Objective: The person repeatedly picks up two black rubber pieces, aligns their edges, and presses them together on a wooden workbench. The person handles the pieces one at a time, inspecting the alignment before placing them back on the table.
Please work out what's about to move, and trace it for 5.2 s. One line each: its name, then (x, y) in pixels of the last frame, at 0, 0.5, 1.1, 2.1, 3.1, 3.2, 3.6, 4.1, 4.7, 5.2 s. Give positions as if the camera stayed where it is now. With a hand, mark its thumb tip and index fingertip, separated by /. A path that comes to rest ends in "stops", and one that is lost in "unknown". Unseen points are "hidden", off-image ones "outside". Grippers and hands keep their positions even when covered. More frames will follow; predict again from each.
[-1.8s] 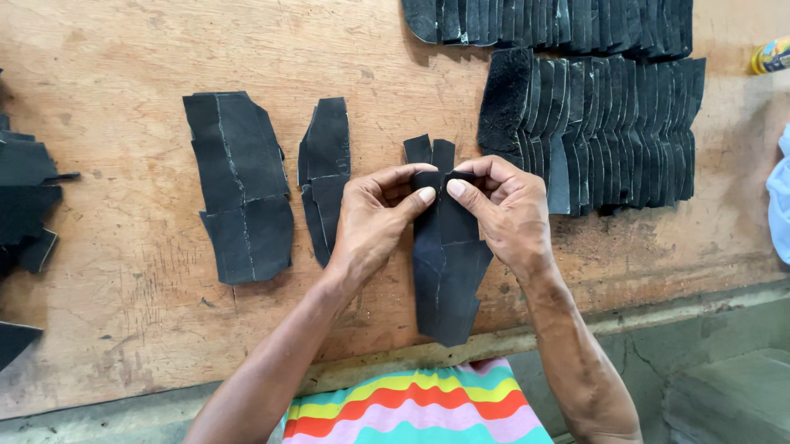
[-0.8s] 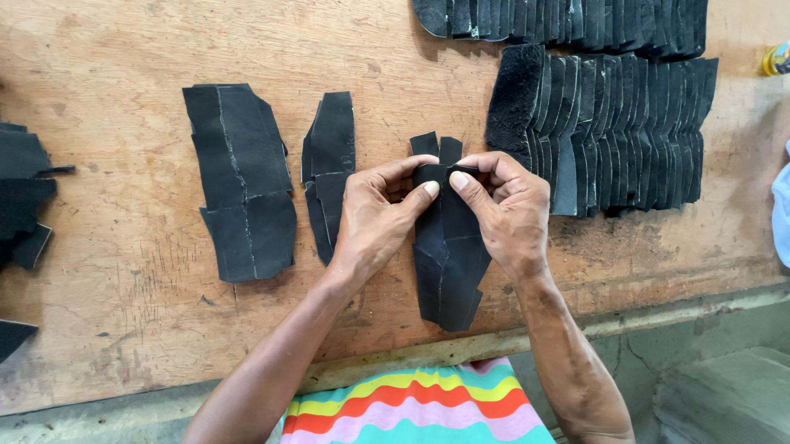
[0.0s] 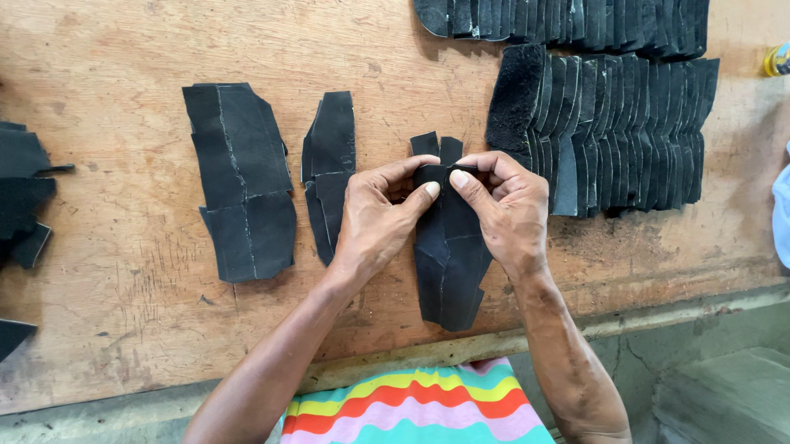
left hand: (436, 188)/(436, 163) (436, 191)/(439, 167) (433, 180)/(437, 176) (431, 187)/(435, 182) (435, 200)/(436, 164) (434, 192)/(431, 155) (433, 187)/(436, 170) (429, 183)/(435, 177) (432, 195)/(432, 171) (443, 202)/(439, 186)
right hand: (455, 174)/(455, 166) (453, 176)/(454, 168) (452, 178)/(452, 169) (448, 181)/(449, 177) (453, 198)/(454, 185) (451, 196)/(453, 185) (450, 189)/(446, 183) (447, 185)/(441, 184) (442, 175)/(439, 174) (448, 197)/(450, 201)

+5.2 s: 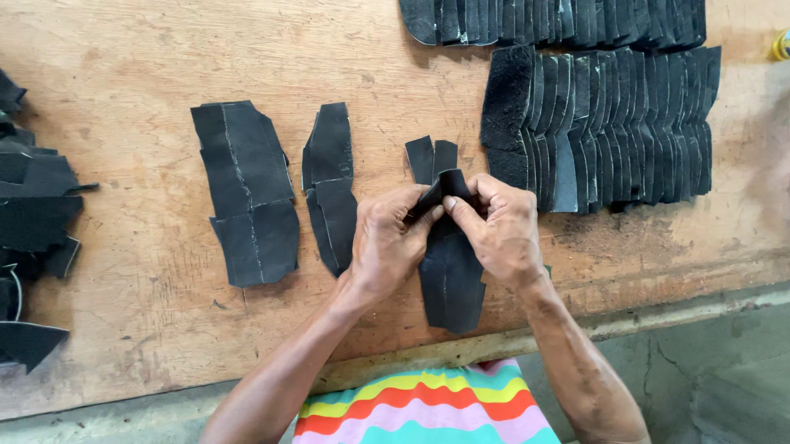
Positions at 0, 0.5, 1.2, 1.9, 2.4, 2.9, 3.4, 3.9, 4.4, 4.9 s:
wide joined black rubber panel: (449, 255) (431, 252) (249, 187) (230, 186) stops
tapered black rubber strip: (331, 183) (331, 183) (331, 183) (340, 185) (349, 202) (402, 364) (406, 230) (408, 203) (393, 197) (403, 191)
narrow black rubber strip: (446, 155) (446, 155) (446, 155) (446, 155) (446, 155) (446, 155) (446, 155) (446, 219) (474, 230) (481, 233)
left hand: (443, 205)/(438, 190) (422, 179)/(434, 186) (228, 183)/(222, 161) (315, 213)/(292, 136) (309, 224)/(286, 134) (307, 209)/(329, 173) (403, 222)/(414, 192) (398, 195)/(411, 175) (404, 181)/(409, 154) (404, 202)/(417, 158)
right hand: (449, 200)/(452, 204) (451, 252)/(446, 215) (312, 199)/(300, 165) (349, 172)/(355, 121) (382, 208)/(352, 206) (475, 424)/(465, 416) (433, 223)/(467, 174) (439, 224)/(443, 204) (472, 211)/(462, 202) (483, 222)/(477, 210)

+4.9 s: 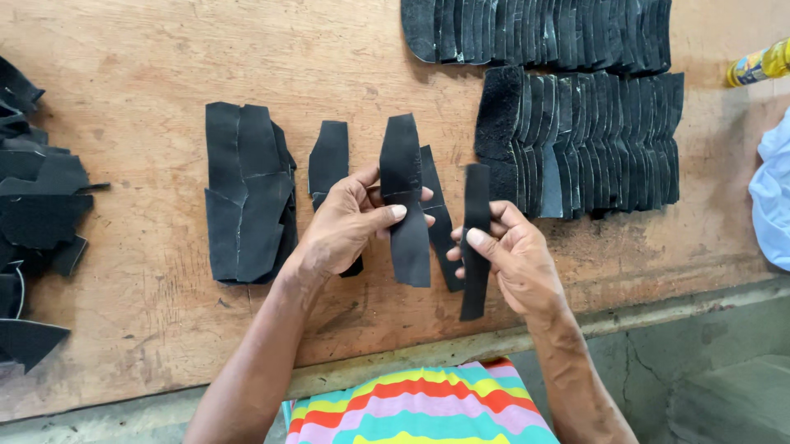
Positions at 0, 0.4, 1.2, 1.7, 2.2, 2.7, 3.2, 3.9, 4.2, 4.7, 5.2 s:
tapered black rubber strip: (404, 200) (409, 216) (416, 222) (414, 226) (415, 226) (413, 223) (416, 225) (408, 220) stops
narrow black rubber strip: (475, 241) (463, 221) (448, 224) (449, 228) (448, 228) (445, 225) (446, 225) (441, 215) stops
left hand: (404, 211)/(416, 169) (416, 223)/(424, 195) (419, 228)/(426, 205) (421, 232)/(426, 205) (422, 233)/(427, 204) (420, 227)/(425, 201) (422, 230)/(428, 206) (417, 222)/(418, 206) stops
right hand: (476, 231)/(471, 220) (460, 226)/(457, 209) (445, 229)/(450, 204) (446, 230)/(448, 204) (444, 231)/(446, 205) (443, 228)/(445, 203) (442, 234)/(450, 204) (432, 228)/(439, 207) stops

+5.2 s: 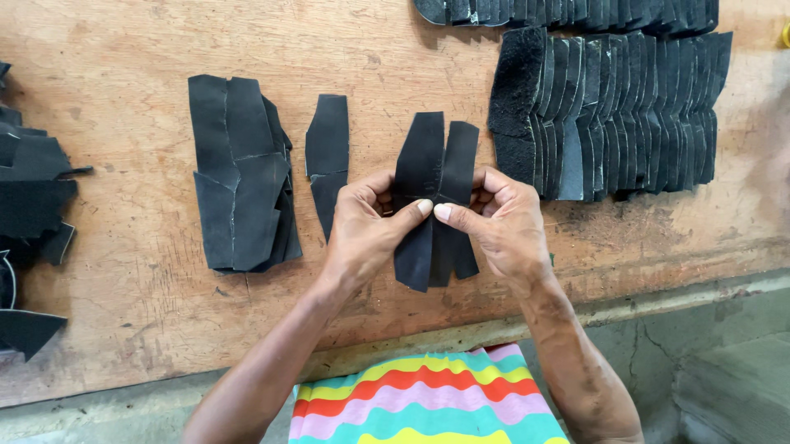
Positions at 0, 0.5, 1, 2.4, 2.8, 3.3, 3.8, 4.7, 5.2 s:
narrow black rubber strip: (453, 202) (456, 197) (454, 198) (456, 201) (455, 194) (448, 183) (440, 189) (441, 196) (454, 192)
left hand: (430, 204)/(430, 181) (430, 197)/(434, 166) (431, 197)/(432, 171) (434, 195)/(436, 164) (429, 192)/(431, 161) (425, 173)/(426, 150) (418, 168)/(418, 143) (421, 172)/(418, 140) (430, 169)/(427, 138)
right hand: (439, 212)/(447, 189) (449, 197)/(452, 185) (449, 200)/(450, 184) (453, 195)/(448, 181) (457, 186)/(455, 172) (451, 172)/(448, 155) (440, 171)/(438, 167) (435, 174)/(434, 173) (456, 149)/(452, 144)

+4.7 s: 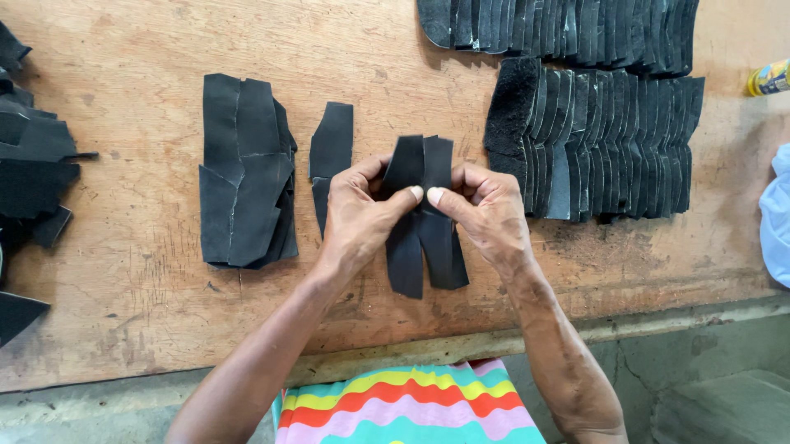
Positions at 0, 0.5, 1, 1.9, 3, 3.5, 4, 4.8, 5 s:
tapered black rubber strip: (402, 213) (417, 208) (417, 212) (415, 223) (420, 227) (411, 215) (414, 216) (416, 216) (417, 221)
narrow black rubber strip: (437, 213) (450, 211) (451, 213) (448, 225) (453, 231) (443, 218) (447, 216) stops
right hand: (433, 192)/(432, 192) (454, 170)/(450, 165) (456, 172)/(452, 167) (452, 175)/(452, 172) (445, 188)/(453, 175) (445, 185)/(452, 170) (446, 179)/(453, 168) (445, 182)/(452, 171) (442, 184)/(443, 173)

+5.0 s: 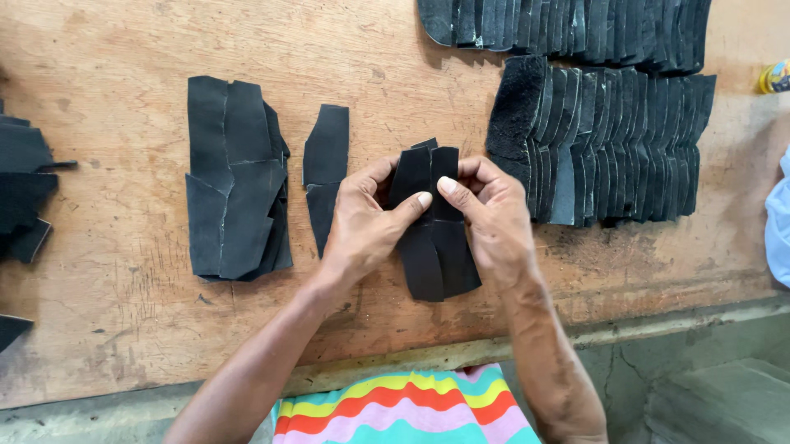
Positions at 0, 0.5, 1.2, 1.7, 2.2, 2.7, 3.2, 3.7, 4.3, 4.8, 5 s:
tapered black rubber strip: (415, 222) (404, 224) (406, 226) (409, 231) (404, 228) (408, 232) (409, 229) (410, 231) (410, 235) stops
narrow black rubber strip: (448, 221) (437, 228) (438, 229) (441, 234) (436, 231) (440, 233) (441, 231) (443, 234) (444, 237) stops
left hand: (430, 197)/(427, 161) (422, 183)/(418, 155) (422, 181)/(419, 157) (427, 188)/(424, 161) (419, 175)/(419, 150) stops

